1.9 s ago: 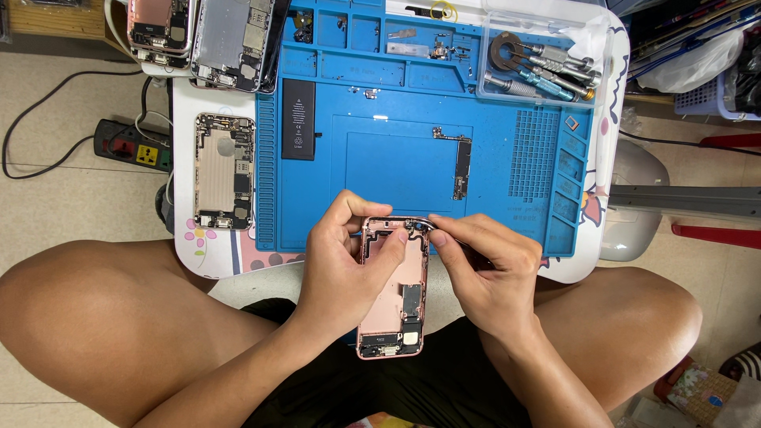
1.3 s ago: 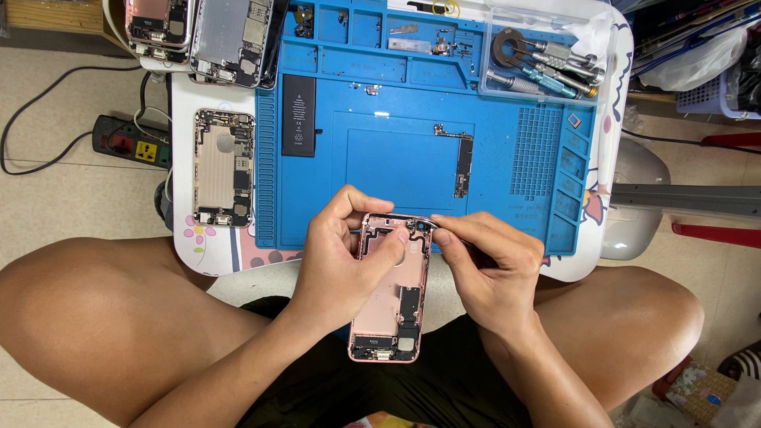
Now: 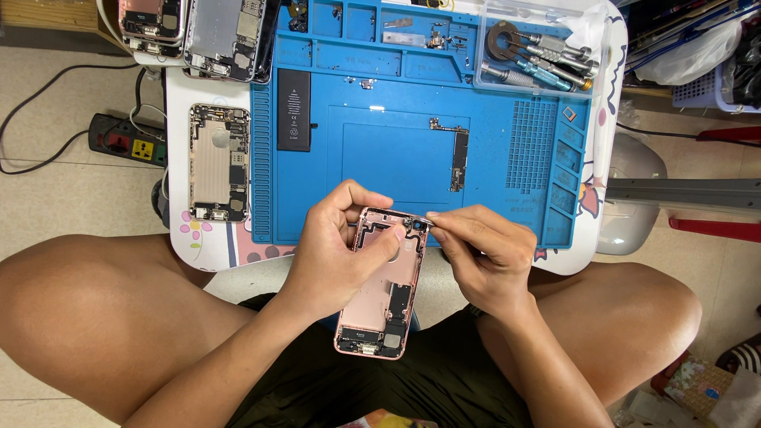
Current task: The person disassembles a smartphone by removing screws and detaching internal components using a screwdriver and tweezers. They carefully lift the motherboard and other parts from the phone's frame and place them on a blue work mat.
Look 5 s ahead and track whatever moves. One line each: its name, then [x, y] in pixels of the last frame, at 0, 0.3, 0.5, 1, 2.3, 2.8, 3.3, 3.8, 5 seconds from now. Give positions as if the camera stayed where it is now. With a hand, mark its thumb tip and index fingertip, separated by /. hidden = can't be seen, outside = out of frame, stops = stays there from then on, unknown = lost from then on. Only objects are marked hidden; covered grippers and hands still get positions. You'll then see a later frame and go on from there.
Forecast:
rose-gold phone housing: [382, 284] [384, 279] [384, 280] [381, 285] [395, 275] [395, 275] [395, 272] [396, 271] [401, 282]
curved metal tweezers: [461, 239] [463, 236] [463, 237] [463, 244] [467, 235] [465, 235] [454, 239] [459, 243] [479, 265]
left hand: [396, 230]/[386, 205] [399, 229]/[390, 202] [400, 230]/[391, 203] [397, 234]/[390, 209] [408, 224]/[395, 201] [406, 225]/[395, 200] [405, 224]/[393, 200] [409, 231]/[403, 209] [400, 226]/[388, 212]
right hand: [434, 221]/[425, 220] [438, 220]/[427, 216] [438, 222]/[428, 216] [435, 227]/[425, 226] [448, 219]/[441, 207] [442, 219]/[438, 211] [436, 222]/[427, 219] [435, 228]/[426, 227] [432, 261]/[433, 254]

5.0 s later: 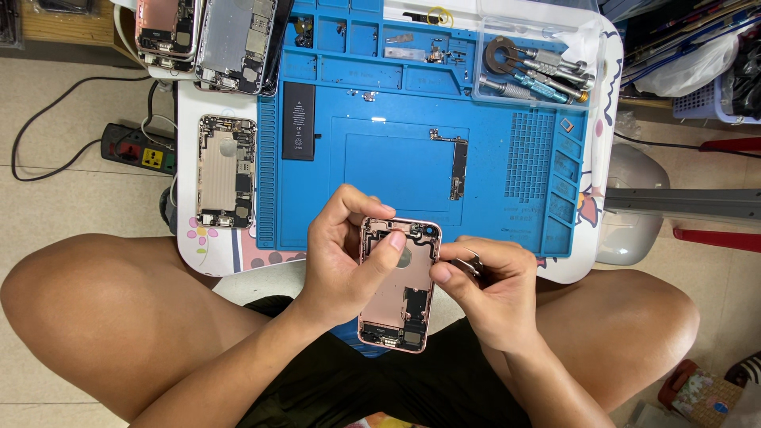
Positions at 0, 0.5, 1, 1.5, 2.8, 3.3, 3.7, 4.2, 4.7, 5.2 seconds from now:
rose-gold phone housing: [398, 285] [401, 290] [404, 281] [383, 214] stops
curved metal tweezers: [474, 269] [478, 272] [476, 247] [448, 211] [420, 204] [421, 204] [421, 204] [424, 203] [424, 203] [432, 200]
left hand: [397, 231]/[386, 217] [399, 235]/[390, 215] [410, 225]/[402, 202] [385, 178]/[381, 160] [388, 182]/[384, 165] [388, 182]/[385, 166] [388, 182]/[385, 165] [389, 182]/[386, 166] [391, 184]/[387, 167] [397, 185]/[389, 167]
right hand: [429, 265]/[429, 258] [432, 272]/[432, 263] [436, 245]/[440, 219] [431, 195]/[430, 196] [411, 189]/[417, 195] [409, 186]/[413, 195] [413, 185]/[418, 192] stops

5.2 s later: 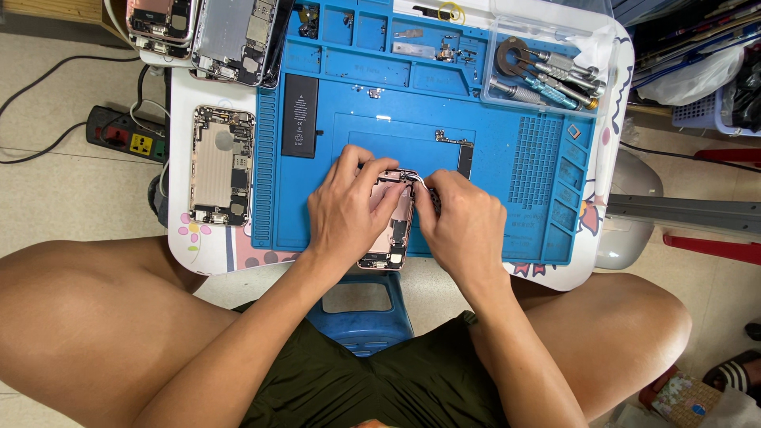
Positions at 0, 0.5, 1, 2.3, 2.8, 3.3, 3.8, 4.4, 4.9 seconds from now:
rose-gold phone housing: [388, 220] [387, 220] [387, 221] [386, 223] [385, 225] [387, 224] [388, 223] [397, 226] [407, 223]
curved metal tweezers: [436, 204] [433, 202] [435, 201] [438, 196] [443, 191] [476, 206] [494, 195] [535, 186] [531, 192]
left hand: [400, 187]/[393, 168] [401, 186]/[392, 167] [400, 186]/[392, 168] [397, 191]/[394, 172] [397, 194]/[395, 174] [398, 192]/[398, 185] [400, 188]/[401, 185] [412, 193]/[411, 174] [413, 183]/[411, 163]
right hand: [422, 184]/[425, 192] [419, 181]/[422, 190] [419, 182]/[420, 191] [422, 180]/[420, 188] [422, 177]/[422, 188] [452, 186]/[452, 188] [478, 185]/[474, 172] [523, 184]/[532, 170] [480, 187]/[471, 184]

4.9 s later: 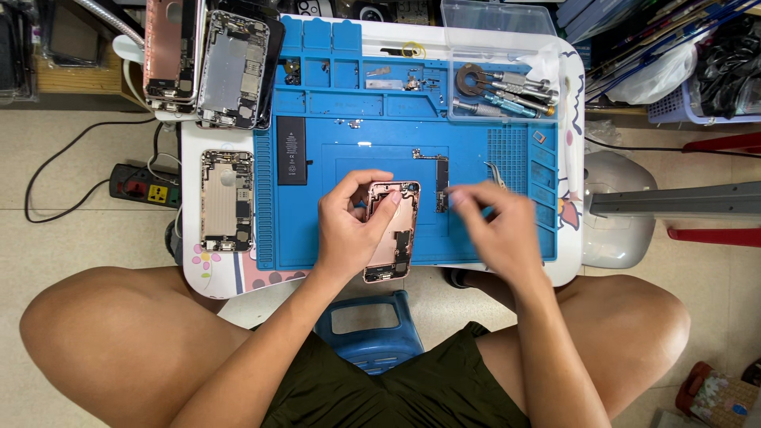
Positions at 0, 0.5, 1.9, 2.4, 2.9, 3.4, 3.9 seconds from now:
rose-gold phone housing: [391, 232] [393, 229] [398, 196] [400, 197] [395, 206] stops
left hand: [393, 196]/[389, 179] [402, 210]/[391, 178] [410, 213]/[401, 196] [385, 203]/[368, 165] [389, 260]/[388, 235] [387, 257]/[386, 242] [409, 265]/[412, 241]
right hand: [453, 194]/[446, 192] [417, 215]/[410, 217] [417, 203]/[416, 195] [423, 206]/[419, 200] [419, 208]/[420, 207] [457, 177]/[456, 179] [552, 93]/[549, 92]

